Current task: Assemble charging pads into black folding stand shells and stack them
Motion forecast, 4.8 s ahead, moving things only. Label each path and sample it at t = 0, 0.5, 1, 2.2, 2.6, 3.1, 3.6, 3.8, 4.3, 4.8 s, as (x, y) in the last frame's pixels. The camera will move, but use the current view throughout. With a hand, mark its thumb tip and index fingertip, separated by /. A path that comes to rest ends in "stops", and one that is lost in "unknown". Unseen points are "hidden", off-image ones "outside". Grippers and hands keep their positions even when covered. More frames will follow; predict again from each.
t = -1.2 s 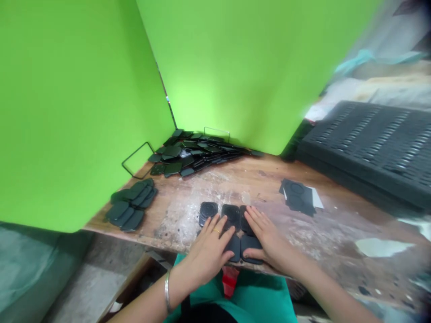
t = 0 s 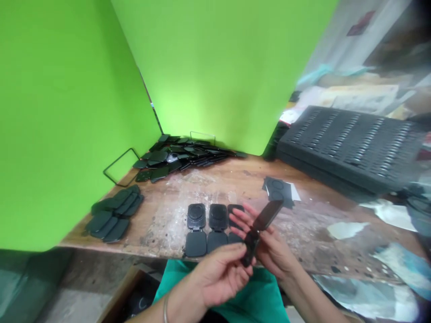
black folding stand shell: (259, 231) (267, 227) (261, 236) (283, 264) (277, 273) (272, 254) (279, 267) (273, 275) (278, 264) (273, 260)
light blue cloth: (406, 266) (406, 266) (406, 266) (295, 255) (283, 248) (325, 249) (304, 236) (277, 253) (325, 270) (412, 256)
left hand: (247, 244)/(248, 248) (250, 239)/(251, 228) (277, 251)/(269, 234) (307, 284)/(294, 262) (302, 287)/(289, 265) (293, 274)/(282, 254) (297, 288)/(285, 258) (301, 280)/(289, 263) (296, 284)/(288, 257) (276, 249)/(277, 248)
right hand: (256, 225)/(240, 210) (266, 222)/(265, 211) (357, 247)/(340, 236) (300, 261)/(294, 241) (285, 257)/(275, 237) (310, 245)/(311, 234) (302, 230)/(291, 226) (283, 250)/(276, 236) (317, 249)/(309, 250) (377, 243)/(389, 242)

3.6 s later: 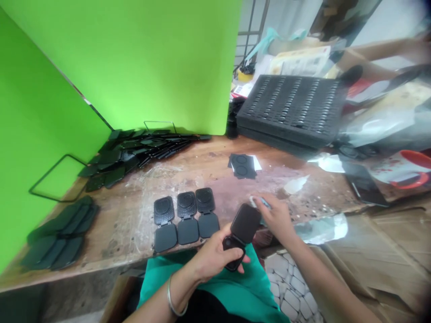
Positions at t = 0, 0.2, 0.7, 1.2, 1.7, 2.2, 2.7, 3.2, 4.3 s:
black folding stand shell: (240, 237) (234, 246) (237, 235) (236, 232) (230, 214) (225, 206) (227, 210) (224, 212) (225, 207)
black folding stand shell: (105, 179) (105, 179) (105, 179) (105, 179) (105, 179) (105, 179) (105, 179) (105, 179) (120, 180)
light blue cloth: (261, 203) (237, 225) (281, 225) (336, 195) (332, 200) (332, 200) (332, 200) (332, 200) hidden
left hand: (251, 251)/(247, 226) (253, 244)/(247, 230) (249, 249)/(247, 225) (236, 222)/(239, 220) (227, 215)/(242, 215) (210, 215)/(209, 196) (210, 216)/(208, 197) (211, 218)/(207, 198) (110, 191)/(123, 181)
right hand: (257, 198)/(250, 197) (240, 222)/(234, 211) (272, 210)/(268, 213) (313, 192)/(321, 189) (239, 234)/(238, 214) (223, 226)/(216, 211) (215, 205)/(213, 186) (212, 212)/(208, 191) (226, 211)/(219, 204)

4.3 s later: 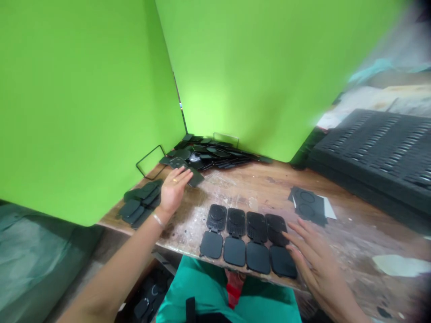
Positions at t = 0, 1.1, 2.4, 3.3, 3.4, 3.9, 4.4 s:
black folding stand shell: (189, 174) (346, 319) outside outside outside outside (335, 312)
light blue cloth: hidden outside outside (337, 300) (347, 304) outside outside
left hand: (184, 180)/(192, 176) outside/(345, 311) outside outside outside outside/(375, 310) (328, 273)/(324, 303)
right hand: (290, 247)/(282, 235) outside (414, 322)/(381, 310) outside/(337, 289) (357, 312)/(341, 287) outside/(356, 322) outside

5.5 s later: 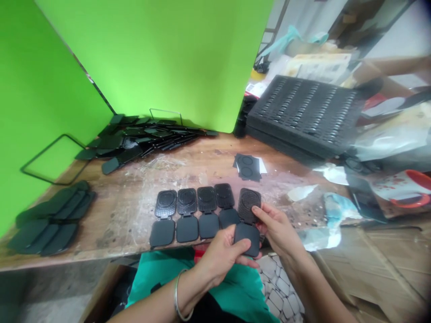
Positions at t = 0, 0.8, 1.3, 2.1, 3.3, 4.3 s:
black folding stand shell: (249, 223) (247, 207) stops
white glue bottle: (301, 192) (301, 192) (301, 192) (304, 191) (261, 177) (256, 175)
left hand: (260, 239)/(255, 236) (232, 225)/(235, 207) (231, 225)/(234, 207) (250, 226)/(248, 205) stops
right hand: (251, 207)/(249, 210) (248, 195)/(244, 186) (245, 197)/(236, 192) (294, 194)/(300, 191) (264, 175)/(264, 176) (255, 174)/(256, 174)

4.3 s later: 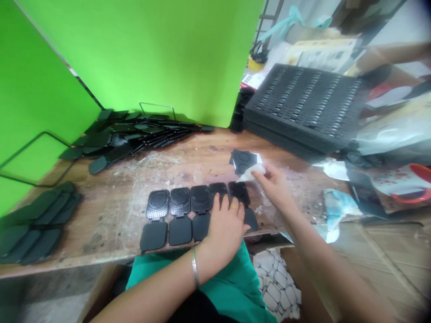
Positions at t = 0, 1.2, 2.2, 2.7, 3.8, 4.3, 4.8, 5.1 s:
white glue bottle: (253, 172) (253, 184) (264, 173) (236, 174) (218, 179) (236, 172) (217, 177) (211, 177)
left hand: (249, 224)/(242, 204) (248, 224)/(242, 203) (248, 226)/(241, 202) (224, 227)/(219, 206) (224, 226)/(219, 206) (224, 226)/(219, 206) (205, 228)/(202, 210) (204, 228)/(201, 209)
right hand: (252, 171)/(253, 172) (250, 186)/(252, 186) (263, 169)/(264, 174) (236, 172)/(238, 172) (216, 180)/(218, 180) (235, 171)/(237, 171) (216, 174)/(219, 174) (210, 174)/(213, 174)

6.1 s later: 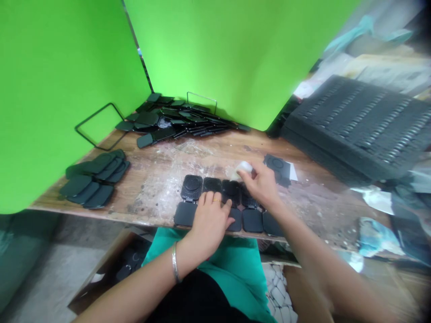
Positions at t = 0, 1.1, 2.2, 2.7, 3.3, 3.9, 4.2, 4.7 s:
white glue bottle: (243, 169) (228, 169) (229, 168) (205, 166) (194, 176) (214, 165) (269, 177) (331, 194)
left hand: (233, 218)/(231, 200) (214, 217)/(212, 196) (208, 214)/(206, 194) (192, 216)/(192, 198) (193, 216)/(192, 198) (190, 214)/(191, 197) (191, 202)/(191, 188) (223, 208)/(220, 196)
right hand: (240, 170)/(243, 172) (227, 169)/(229, 170) (228, 165)/(229, 166) (203, 164)/(206, 165) (191, 176)/(193, 176) (214, 163)/(216, 163) (269, 182)/(269, 177) (322, 194)/(329, 194)

